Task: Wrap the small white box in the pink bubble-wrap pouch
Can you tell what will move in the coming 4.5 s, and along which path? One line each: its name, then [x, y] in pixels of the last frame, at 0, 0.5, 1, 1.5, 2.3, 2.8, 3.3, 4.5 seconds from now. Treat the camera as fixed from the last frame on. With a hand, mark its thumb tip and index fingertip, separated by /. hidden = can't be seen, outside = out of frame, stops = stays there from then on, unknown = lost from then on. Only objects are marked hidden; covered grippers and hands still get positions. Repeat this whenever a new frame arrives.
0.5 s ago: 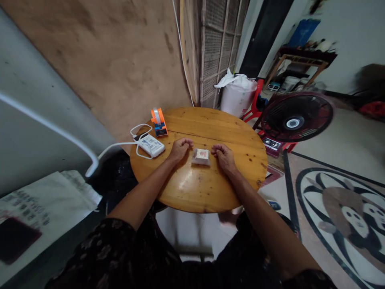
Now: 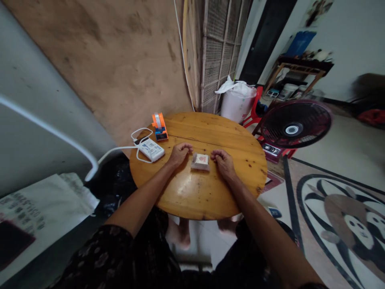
left hand: [189, 150]/[192, 147] [192, 150]/[194, 148] [196, 157]/[199, 149] [199, 166]/[204, 148] stops
right hand: [216, 155]/[213, 154] [216, 154]/[213, 153] [216, 154]/[213, 153] [215, 154]/[213, 153] [205, 160]/[202, 154] [203, 158]/[200, 154] [203, 155]/[201, 156] [217, 165]/[212, 161]

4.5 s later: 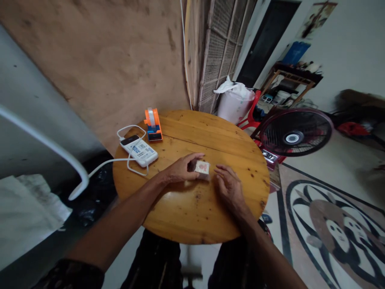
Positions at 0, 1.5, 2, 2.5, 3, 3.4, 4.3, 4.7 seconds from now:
small white box: [202, 169] [202, 168] [203, 168] [202, 164] [201, 156] [200, 154] [204, 158] [209, 158]
pink bubble-wrap pouch: [201, 170] [200, 169] [201, 170] [199, 169] [198, 164] [197, 164] [201, 166] [207, 163]
left hand: [198, 176]/[204, 156] [192, 173]/[202, 155] [195, 177]/[202, 155] [195, 173]/[200, 151] [193, 171]/[198, 147] [196, 168]/[196, 147] [201, 167]/[199, 148] [203, 174]/[204, 147]
right hand: [220, 176]/[214, 171] [216, 178]/[210, 176] [217, 176]/[213, 174] [214, 145]/[211, 144] [206, 158]/[204, 153] [202, 161]/[200, 155] [210, 152]/[208, 152] [219, 143]/[216, 144]

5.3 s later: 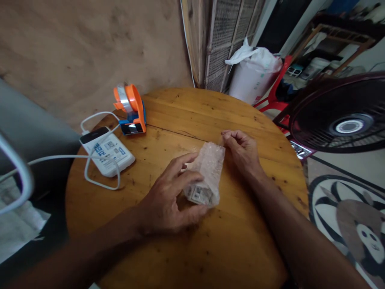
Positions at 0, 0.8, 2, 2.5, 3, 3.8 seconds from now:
small white box: [201, 193] [205, 209] [190, 225] [202, 228] stops
pink bubble-wrap pouch: [206, 175] [214, 190] [214, 203] [218, 201] [207, 179] [212, 205]
left hand: [203, 205]/[205, 182] [206, 217]/[214, 181] [210, 212]/[210, 168] [191, 171]/[192, 169] [174, 155]/[174, 151] [179, 251]/[197, 250]
right hand: [226, 135]/[224, 139] [229, 138]/[225, 144] [242, 157]/[242, 163] [245, 159]/[242, 166] [247, 156]/[240, 160] [244, 157]/[238, 158]

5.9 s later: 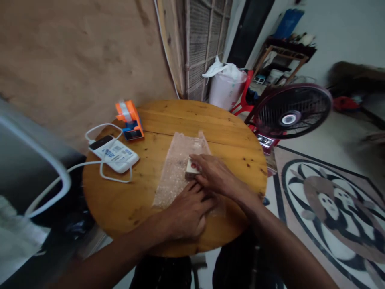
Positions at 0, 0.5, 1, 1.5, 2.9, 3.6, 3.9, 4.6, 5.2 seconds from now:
small white box: [193, 168] [239, 156] [240, 157] [240, 157] [236, 154] [201, 142] [152, 153] [197, 166] [194, 167]
left hand: [204, 216]/[219, 205] [203, 215]/[223, 203] [206, 216]/[219, 205] [202, 200]/[217, 189] [197, 196]/[201, 168] [191, 179]/[195, 175] [189, 178]/[195, 164] [179, 171]/[194, 150] [177, 171]/[195, 153]
right hand: [201, 174]/[189, 159] [242, 161]/[241, 145] [195, 178]/[187, 171] [207, 172]/[204, 159] [229, 164]/[230, 153] [204, 143]/[201, 137] [153, 151]/[159, 152] [195, 175]/[194, 158] [194, 174]/[193, 159]

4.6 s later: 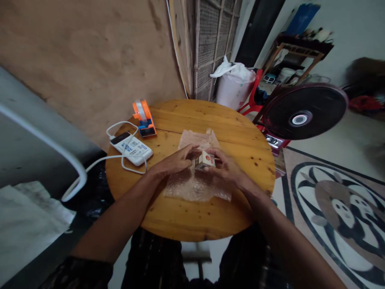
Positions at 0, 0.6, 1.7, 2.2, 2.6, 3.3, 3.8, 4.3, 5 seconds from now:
pink bubble-wrap pouch: [197, 170] [197, 170] [196, 165] [198, 153] [201, 153] [201, 152] [197, 149] [200, 149] [200, 152]
left hand: [189, 165]/[203, 147] [187, 165]/[204, 149] [197, 168]/[205, 159] [197, 153]/[203, 153] [197, 161]/[196, 157] [196, 158]/[192, 161] [196, 158]/[192, 160] [197, 157]/[191, 160] [190, 161]/[183, 166]
right hand: [204, 169]/[203, 154] [203, 169]/[201, 155] [215, 195]/[208, 191] [216, 163]/[215, 170] [213, 159]/[220, 168] [218, 159]/[221, 161] [211, 163]/[207, 162] [207, 165]/[204, 164] [206, 167]/[206, 164]

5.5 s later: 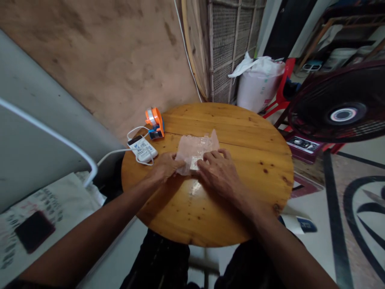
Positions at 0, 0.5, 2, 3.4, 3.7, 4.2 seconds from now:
pink bubble-wrap pouch: [196, 153] [203, 151] [205, 156] [203, 154] [198, 152] [193, 150]
left hand: [186, 163]/[185, 162] [193, 161]/[192, 160] [196, 164]/[197, 165] [196, 165]/[198, 165] [195, 165]/[197, 165] [190, 166]/[197, 153]
right hand: [199, 170]/[201, 167] [200, 168]/[200, 166] [220, 171]/[225, 163] [208, 154]/[216, 152] [198, 152]/[208, 147] [198, 166]/[200, 149]

